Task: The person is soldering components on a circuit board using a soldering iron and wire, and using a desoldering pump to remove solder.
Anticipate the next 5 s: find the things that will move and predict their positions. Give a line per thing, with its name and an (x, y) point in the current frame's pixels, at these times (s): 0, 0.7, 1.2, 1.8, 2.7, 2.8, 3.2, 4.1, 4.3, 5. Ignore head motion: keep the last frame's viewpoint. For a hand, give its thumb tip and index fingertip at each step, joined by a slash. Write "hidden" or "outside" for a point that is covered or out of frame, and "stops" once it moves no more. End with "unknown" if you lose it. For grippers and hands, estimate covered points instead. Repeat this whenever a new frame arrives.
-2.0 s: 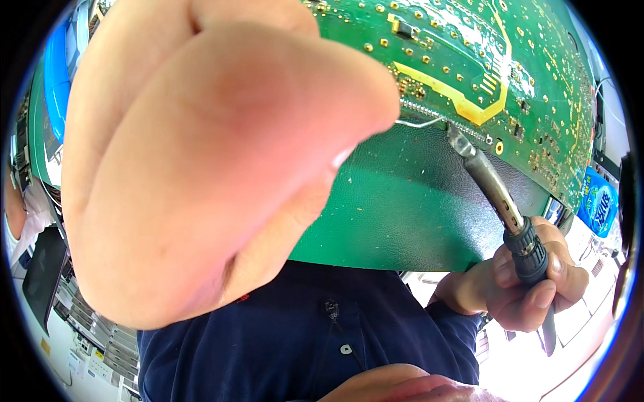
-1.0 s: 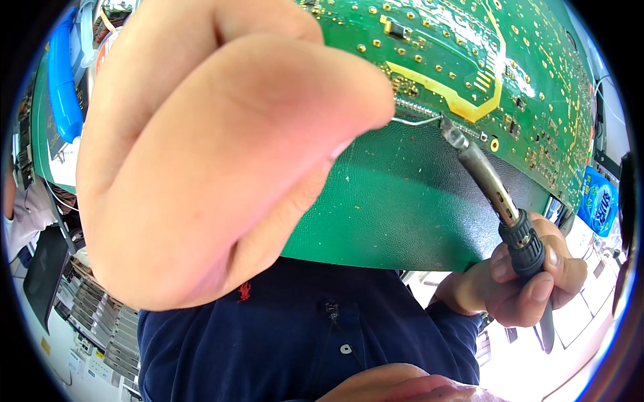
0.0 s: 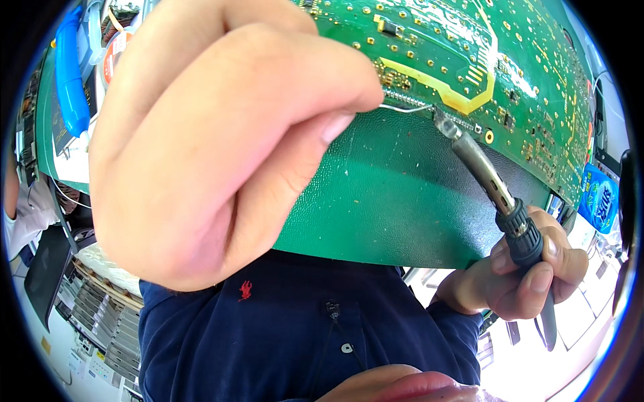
soldering iron with dark handle: (516, 223) (514, 225) (515, 223) (496, 185) (478, 44) (474, 40) (472, 35) (455, 27) (456, 29) (506, 92)
silver solder wire: (391, 108) (395, 115) (391, 111) (299, 27) outside stops
blue desoldering pump: (67, 62) (67, 62) (67, 62) (67, 62) (67, 62) (67, 62) (67, 62) outside hidden (43, 95)
left hand: (321, 101)/(358, 75) (320, 103)/(360, 76) (316, 102)/(356, 82) (263, 43)/(280, 31) (285, 22)/(273, 12) (290, 14)/(280, 4) (264, 10)/(253, 6) unknown
right hand: (543, 279)/(555, 243) (536, 279)/(557, 240) (546, 279)/(545, 245) (534, 227)/(530, 203) (495, 48)/(493, 60) (489, 39)/(488, 51) (488, 32)/(488, 48) (470, 22)/(469, 36) (475, 27)/(472, 38) (531, 101)/(524, 106)

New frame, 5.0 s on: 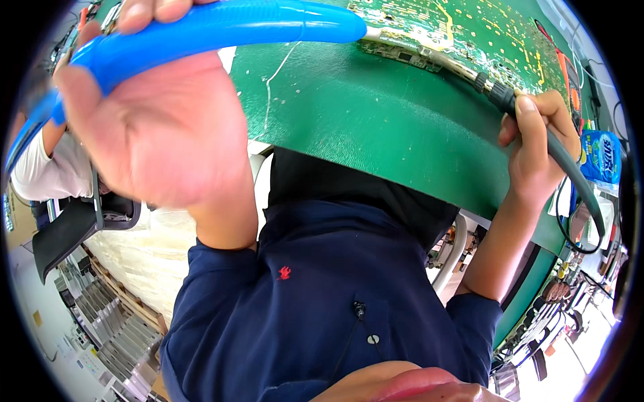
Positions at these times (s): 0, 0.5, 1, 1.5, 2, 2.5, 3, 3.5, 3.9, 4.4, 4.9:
soldering iron with dark handle: (502, 96) (521, 130) (518, 126) (506, 115) (499, 100) (493, 99) (537, 86) (550, 110) (547, 126) (567, 90) (557, 78)
blue desoldering pump: (161, 42) (218, 38) (236, 25) outside outside (246, 5) (114, 95) (122, 128) (139, 122) (70, 130) (285, 139)
left hand: (59, 103)/(97, 31) (64, 96)/(94, 40) (93, 52)/outside outside outside outside (32, 162)/(36, 130) (55, 109)/(96, 42) (70, 96)/(114, 36) (39, 112)/(43, 100) (288, 134)/(303, 96)
right hand: (522, 98)/(519, 105) (550, 140)/(540, 140) (543, 132)/(536, 134) (528, 117)/(524, 120) (520, 101)/(517, 112) (514, 98)/(511, 110) (567, 107)/(549, 95) (585, 144)/(563, 103) (584, 157)/(559, 117) (608, 171)/(578, 92) (613, 213)/(559, 75)

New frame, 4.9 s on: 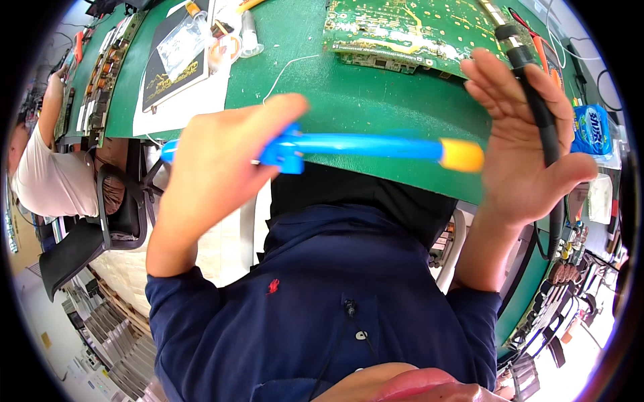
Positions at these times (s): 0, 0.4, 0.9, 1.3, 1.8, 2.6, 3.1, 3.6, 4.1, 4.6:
soldering iron with dark handle: (520, 58) (460, 94) (443, 97) (532, 95) (547, 57) (523, 49) (534, 83) (526, 97) (494, 98) (479, 91)
silver solder wire: (273, 86) (273, 86) (273, 86) (273, 86) (273, 86) (273, 86) (276, 44) (341, 43) (349, 61) (353, 60)
blue desoldering pump: (282, 149) (350, 167) (347, 118) (356, 112) (166, 60) (181, 43) stops
left hand: (284, 144)/(293, 109) (359, 160)/(373, 141) (427, 172)/(431, 162) (367, 115)/(375, 99) (178, 21)/(160, 36) (281, 66)/(280, 40) (254, 50)/(261, 44) (316, 49)/(327, 35) (320, 62)/(330, 45) (328, 62)/(333, 44)
right hand: (597, 174)/(523, 56) (550, 186)/(471, 106) (487, 183)/(456, 129) (576, 185)/(548, 121) (570, 109)/(546, 69) (586, 112)/(529, 44) (602, 146)/(539, 53) (580, 139)/(546, 78) (527, 120)/(518, 83) (506, 112)/(497, 75)

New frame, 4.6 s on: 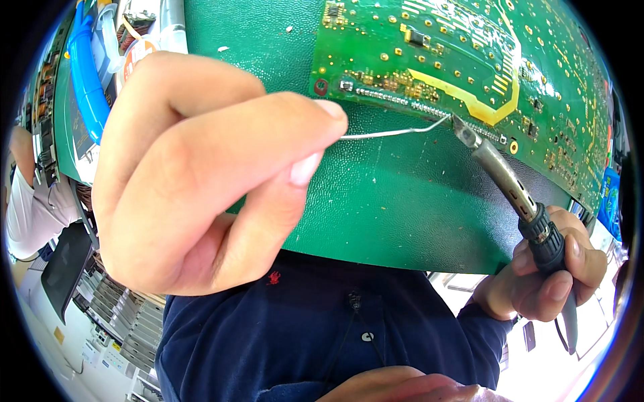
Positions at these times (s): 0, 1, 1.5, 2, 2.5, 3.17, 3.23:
silver solder wire: (354, 137) (363, 127) (364, 124) (365, 123) (367, 119) (365, 105) (365, 104)
left hand: (295, 142)/(307, 107) (306, 129)/(324, 95) (302, 130)/(329, 94) (302, 127)/(331, 99) (305, 129)/(329, 98) (278, 120)/(287, 90) (282, 116)/(293, 84)

